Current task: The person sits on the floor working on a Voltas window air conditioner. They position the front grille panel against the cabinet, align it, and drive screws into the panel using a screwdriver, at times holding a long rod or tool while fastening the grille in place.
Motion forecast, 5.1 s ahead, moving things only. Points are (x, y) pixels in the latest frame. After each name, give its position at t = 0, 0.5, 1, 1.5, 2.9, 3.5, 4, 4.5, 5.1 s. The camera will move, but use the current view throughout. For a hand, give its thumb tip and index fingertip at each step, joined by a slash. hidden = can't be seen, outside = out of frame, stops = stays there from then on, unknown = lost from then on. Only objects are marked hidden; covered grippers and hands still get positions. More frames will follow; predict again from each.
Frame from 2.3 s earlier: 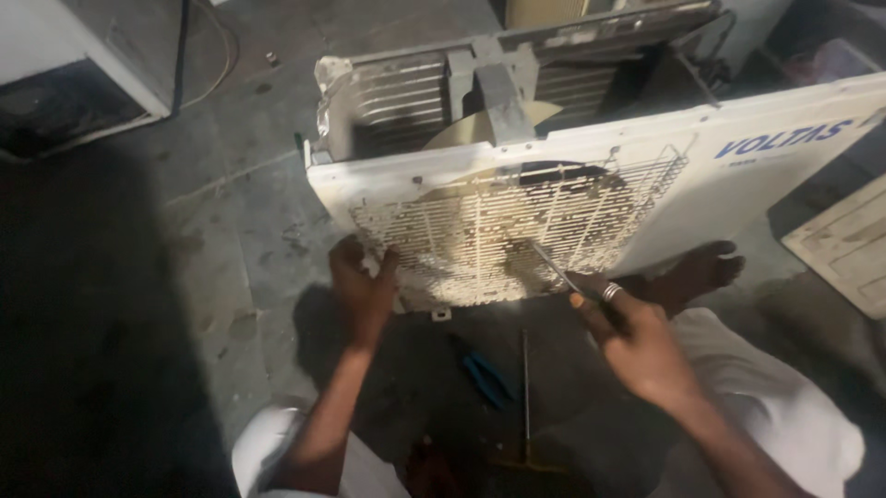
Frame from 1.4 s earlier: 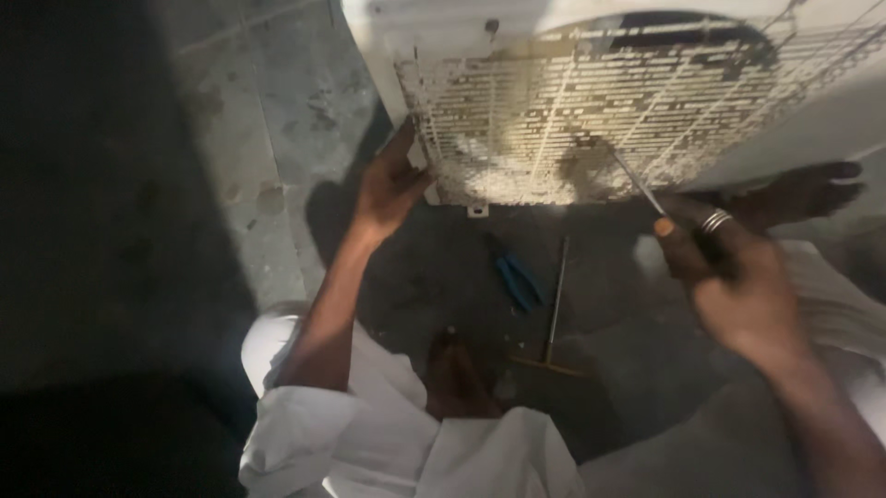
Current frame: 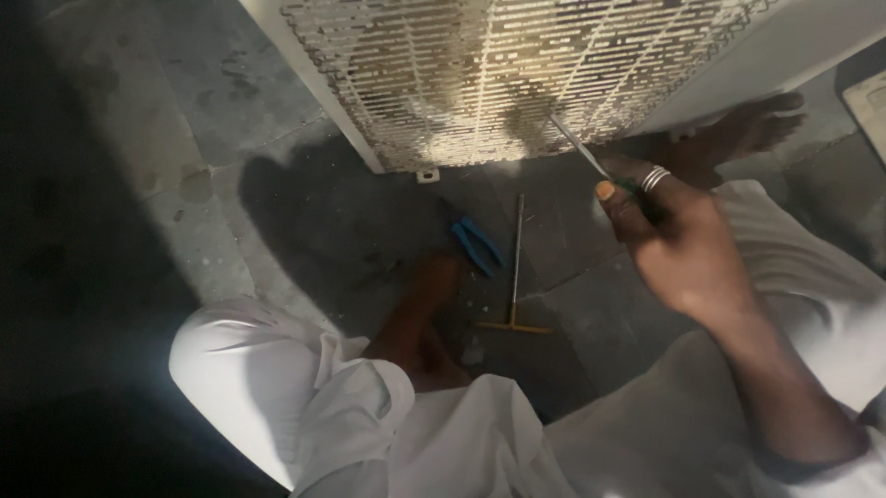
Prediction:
green-handled screwdriver: (609, 181) (575, 200) (436, 194) (422, 197) (350, 156) (349, 149) (346, 156) (342, 155) (341, 163)
left hand: (461, 269)/(458, 270) (492, 218)/(480, 209) (315, 114)/(341, 100) (347, 123)/(368, 107) (314, 83)/(330, 73) (320, 89)/(325, 68) (323, 99)/(342, 94) (328, 114)/(345, 105) (334, 114)/(345, 99)
right hand: (607, 196)/(606, 170) (575, 214)/(576, 191) (442, 213)/(437, 194) (425, 208)/(428, 220) (353, 162)/(345, 148) (355, 152)/(346, 154) (366, 146)/(340, 166) (360, 147)/(338, 169) (341, 157)/(338, 176)

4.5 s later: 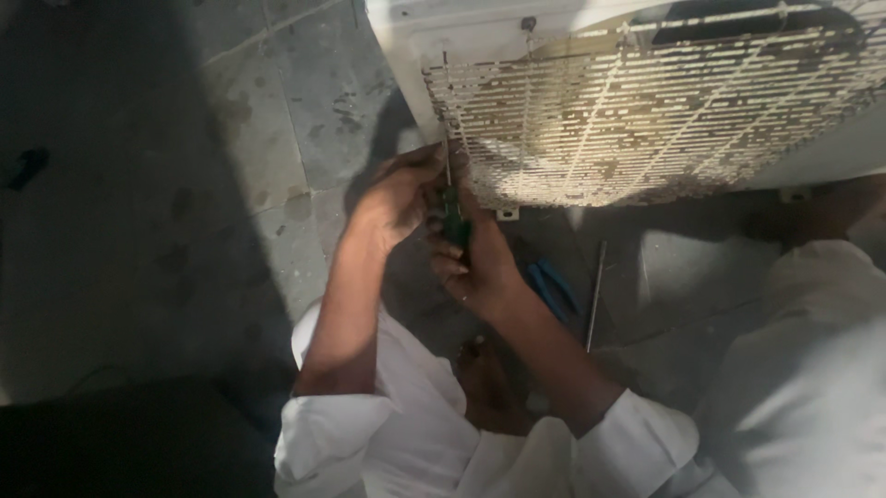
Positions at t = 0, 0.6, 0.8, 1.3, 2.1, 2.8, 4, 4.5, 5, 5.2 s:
green-handled screwdriver: (450, 194) (449, 200) (450, 191) (450, 191) (454, 188) (439, 177) (445, 175) (522, 245) (575, 277) (597, 275)
left hand: (438, 155)/(453, 148) (443, 156)/(453, 143) (438, 153)/(452, 148) (446, 157)/(451, 140) (449, 157)/(458, 150) (436, 138)/(461, 145) (423, 151)/(447, 138) (462, 203)/(456, 204) (514, 292)/(511, 288) (525, 297)/(520, 292)
right hand: (467, 188)/(444, 206) (450, 196)/(445, 212) (465, 191)/(442, 209) (468, 192)/(448, 208) (448, 234)/(465, 215) (429, 206)/(440, 199) (454, 174)/(442, 197) (528, 257)/(518, 241) (582, 289)/(581, 279) (596, 293)/(600, 287)

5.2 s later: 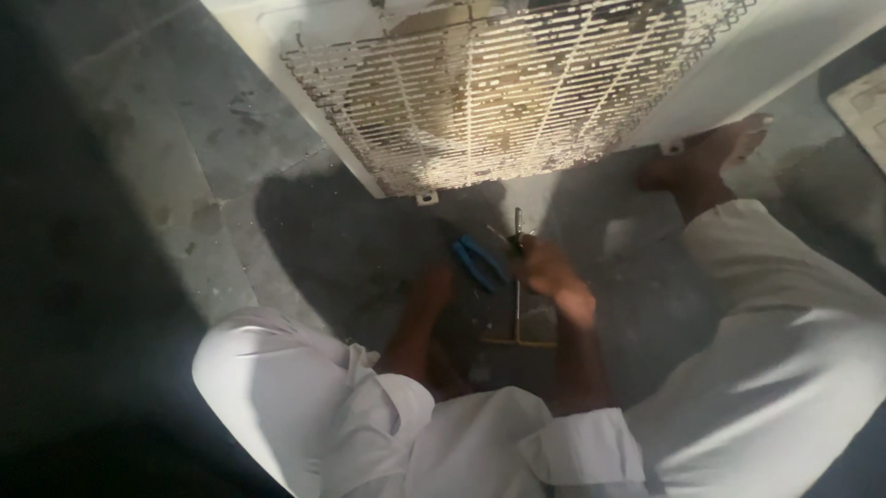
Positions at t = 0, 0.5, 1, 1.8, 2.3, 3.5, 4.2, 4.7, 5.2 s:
green-handled screwdriver: (511, 243) (517, 244) (519, 245) (618, 227) (652, 243) (736, 115) (736, 102) (719, 104) (726, 98)
left hand: (453, 275)/(448, 272) (455, 282)/(452, 281) (488, 279)/(481, 264) (540, 155)/(554, 151) (576, 167)/(587, 165) (704, 42)/(711, 43) (711, 39)/(716, 35) (706, 43)/(710, 42) (686, 59)/(693, 62)
right hand: (512, 260)/(516, 255) (517, 254)/(520, 254) (788, 103)/(753, 99) (621, 242)/(624, 217) (656, 258)/(648, 230) (728, 131)/(738, 114) (733, 112)/(739, 94) (715, 115)/(728, 91) (722, 112)/(725, 95)

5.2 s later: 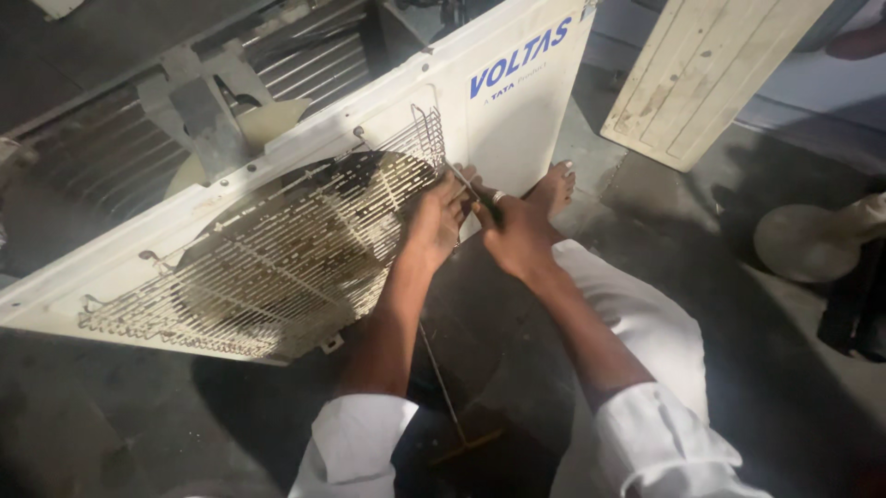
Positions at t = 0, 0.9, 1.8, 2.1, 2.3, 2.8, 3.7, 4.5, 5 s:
green-handled screwdriver: (478, 196) (535, 210) (525, 221) (490, 230) (474, 232) (446, 239) (468, 236) (476, 206) (481, 207)
left hand: (448, 175)/(462, 170) (420, 306)/(417, 306) (450, 271)/(447, 267) (451, 259)/(454, 258) (402, 210)/(412, 206) (371, 190)/(388, 161) (434, 183)/(449, 178) (444, 169)/(454, 163) (445, 166)/(457, 163)
right hand: (478, 208)/(478, 193) (531, 221)/(544, 232) (523, 228)/(521, 223) (498, 247)/(494, 237) (484, 252)/(482, 235) (445, 252)/(438, 222) (460, 244)/(464, 225) (472, 217)/(479, 194) (484, 235)/(486, 198)

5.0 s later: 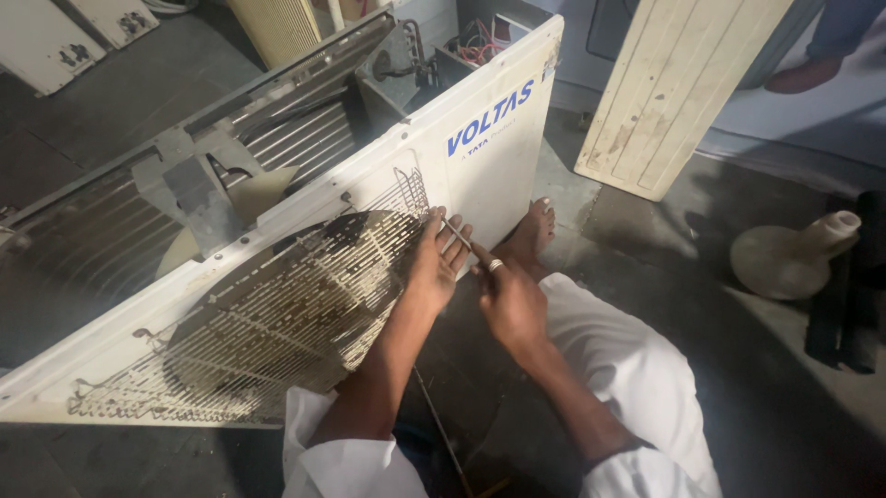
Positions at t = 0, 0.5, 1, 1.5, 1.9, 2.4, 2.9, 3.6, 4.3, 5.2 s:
left hand: (435, 215)/(445, 210) (436, 216)/(447, 212) (435, 227)/(446, 219) (437, 233)/(443, 224) (437, 235)/(443, 223) (438, 233)/(443, 222) (442, 234)/(443, 221) (440, 225)/(447, 216) (443, 223)/(454, 219) (448, 214)/(459, 212)
right hand: (478, 280)/(477, 245) (471, 268)/(472, 246) (467, 267)/(467, 244) (461, 262)/(461, 240) (460, 264)/(460, 241) (458, 264)/(459, 243) (460, 264)/(460, 241) (470, 268)/(464, 242) (465, 256)/(457, 259) (461, 252)/(475, 250)

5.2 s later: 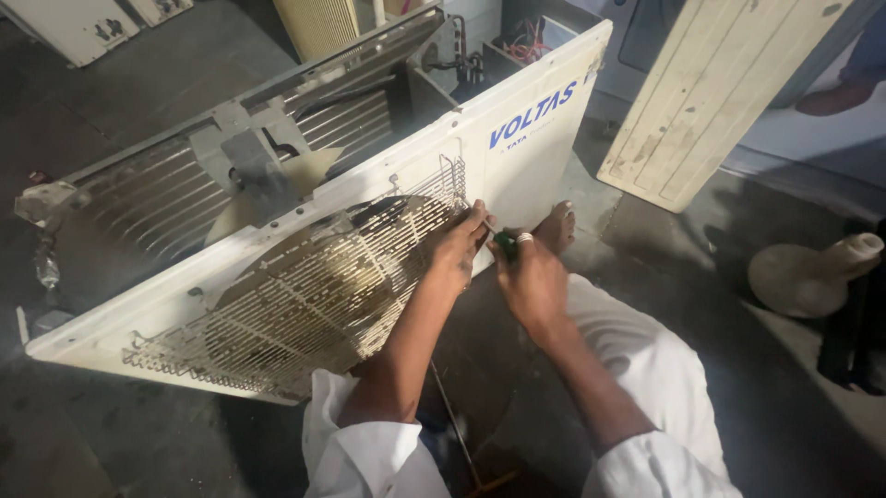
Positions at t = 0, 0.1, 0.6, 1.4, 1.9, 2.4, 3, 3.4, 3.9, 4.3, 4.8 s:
green-handled screwdriver: (503, 242) (494, 243) (494, 240) (497, 234) (501, 237) (496, 231) (485, 230) (496, 241) (489, 226) (493, 224) (494, 235)
left hand: (481, 205)/(489, 204) (477, 210)/(486, 208) (476, 213)/(486, 212) (476, 219)/(481, 213) (479, 218)/(483, 212) (475, 216)/(482, 209) (467, 223)/(472, 216) (459, 231)/(464, 225) (439, 260)/(447, 255) (420, 297)/(426, 292) (364, 400)/(352, 392)

